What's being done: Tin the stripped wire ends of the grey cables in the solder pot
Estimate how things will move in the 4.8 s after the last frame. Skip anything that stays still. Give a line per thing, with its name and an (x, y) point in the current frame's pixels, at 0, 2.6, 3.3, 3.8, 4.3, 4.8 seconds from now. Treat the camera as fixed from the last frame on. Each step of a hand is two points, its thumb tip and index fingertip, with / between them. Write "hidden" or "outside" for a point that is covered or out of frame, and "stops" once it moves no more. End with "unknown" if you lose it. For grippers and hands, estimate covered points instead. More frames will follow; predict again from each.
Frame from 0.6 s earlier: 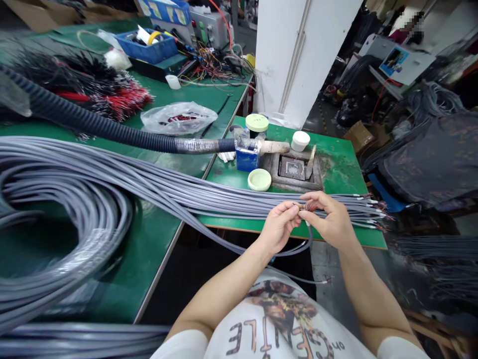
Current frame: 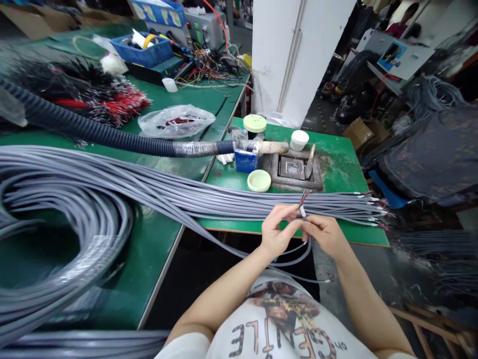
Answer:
grey cable with stripped ends: (297, 260) (286, 232) (288, 225) (304, 215) (306, 191) (303, 193)
right hand: (302, 224)/(303, 239) (274, 160)/(271, 162) (270, 158)/(268, 161) (292, 149)/(290, 151) (312, 150)/(310, 152) (307, 150)/(305, 153)

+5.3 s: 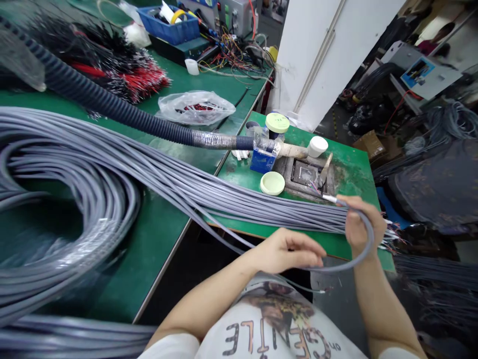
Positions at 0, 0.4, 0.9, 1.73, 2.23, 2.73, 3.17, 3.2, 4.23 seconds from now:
grey cable with stripped ends: (340, 267) (317, 298) (311, 290) (315, 299) (323, 294) (330, 289) (289, 271) stops
left hand: (318, 262)/(326, 259) (314, 232)/(313, 241) (324, 243)/(313, 250) (325, 237)/(332, 233) unknown
right hand: (349, 213)/(343, 203) (329, 259)/(326, 253) (320, 261)/(315, 254) (338, 265)/(332, 260) unknown

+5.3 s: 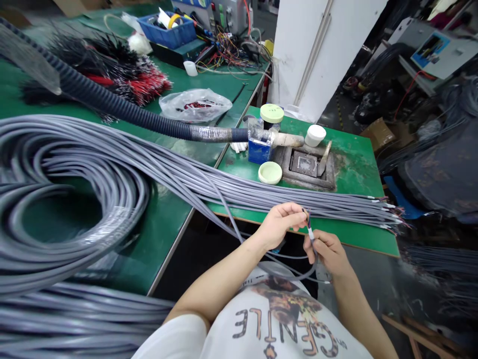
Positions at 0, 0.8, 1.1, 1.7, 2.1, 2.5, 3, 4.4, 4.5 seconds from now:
grey cable with stripped ends: (299, 277) (298, 247) (302, 237) (292, 233) (297, 230) (303, 227) (315, 216) stops
left hand: (307, 216)/(304, 218) (301, 210)/(300, 212) (296, 210)/(295, 211) (269, 181)/(270, 183) (284, 196)/(285, 194) (286, 204)/(291, 203) (290, 206)/(292, 203) stops
right hand: (314, 241)/(306, 248) (309, 208)/(306, 207) (293, 178)/(296, 185) (274, 179)/(276, 184) (276, 166)/(280, 172) (276, 168)/(278, 171) (304, 156)/(307, 159) (314, 161)/(316, 163) (315, 160)/(317, 163)

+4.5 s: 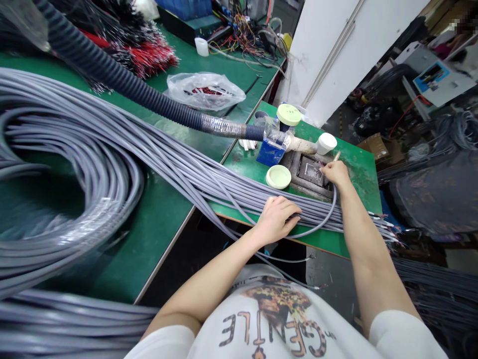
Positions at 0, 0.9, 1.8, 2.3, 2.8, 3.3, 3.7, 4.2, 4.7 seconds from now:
grey cable with stripped ends: (317, 227) (320, 251) (304, 239) (320, 228) (318, 229) (320, 237) (308, 263) (305, 266) (307, 258)
right hand: (322, 169)/(323, 172) (323, 190)/(324, 198) (286, 171)/(288, 174) (326, 169)/(328, 173) (322, 171)/(323, 173) (324, 170)/(326, 177) (309, 204)/(309, 212) (301, 229)/(299, 233) (314, 227)/(312, 227)

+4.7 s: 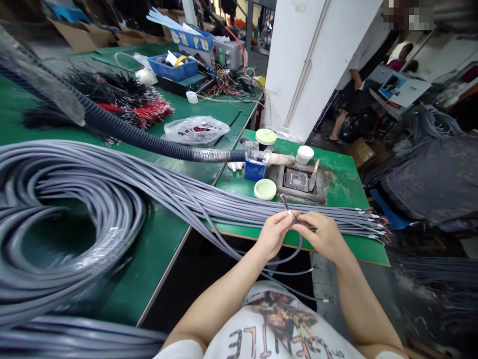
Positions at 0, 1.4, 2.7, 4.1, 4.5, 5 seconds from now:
grey cable with stripped ends: (293, 255) (291, 274) (291, 236) (307, 205) (314, 279) (298, 299)
left hand: (293, 218)/(296, 214) (279, 214)/(287, 210) (297, 242)/(300, 232) (296, 241)/(302, 233) (290, 233)/(305, 239) (293, 230)/(302, 241)
right hand: (295, 226)/(295, 226) (289, 234)/(277, 228) (269, 170)/(268, 171) (307, 162)/(305, 165) (307, 213)/(296, 206) (308, 266)/(293, 265)

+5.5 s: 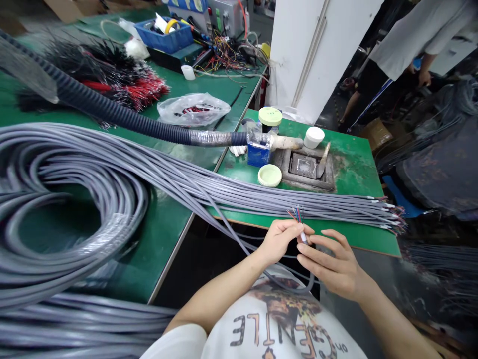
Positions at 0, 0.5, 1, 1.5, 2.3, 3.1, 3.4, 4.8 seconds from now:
grey cable with stripped ends: hidden hidden hidden hidden (318, 261) (303, 280) (300, 273) (302, 259)
left hand: (303, 226)/(311, 234) (302, 224)/(309, 233) (310, 231)/(314, 225) (320, 224)/(322, 222) (310, 225)/(309, 223) (321, 224)/(318, 222) (320, 217)/(310, 220) (317, 216)/(313, 218)
right hand: (313, 263)/(299, 263) (312, 264)/(298, 263) (349, 305)/(333, 282) (354, 239)/(338, 224) (317, 272)/(307, 261) (320, 242)/(313, 247) (315, 241)/(308, 244) (316, 235)/(317, 221)

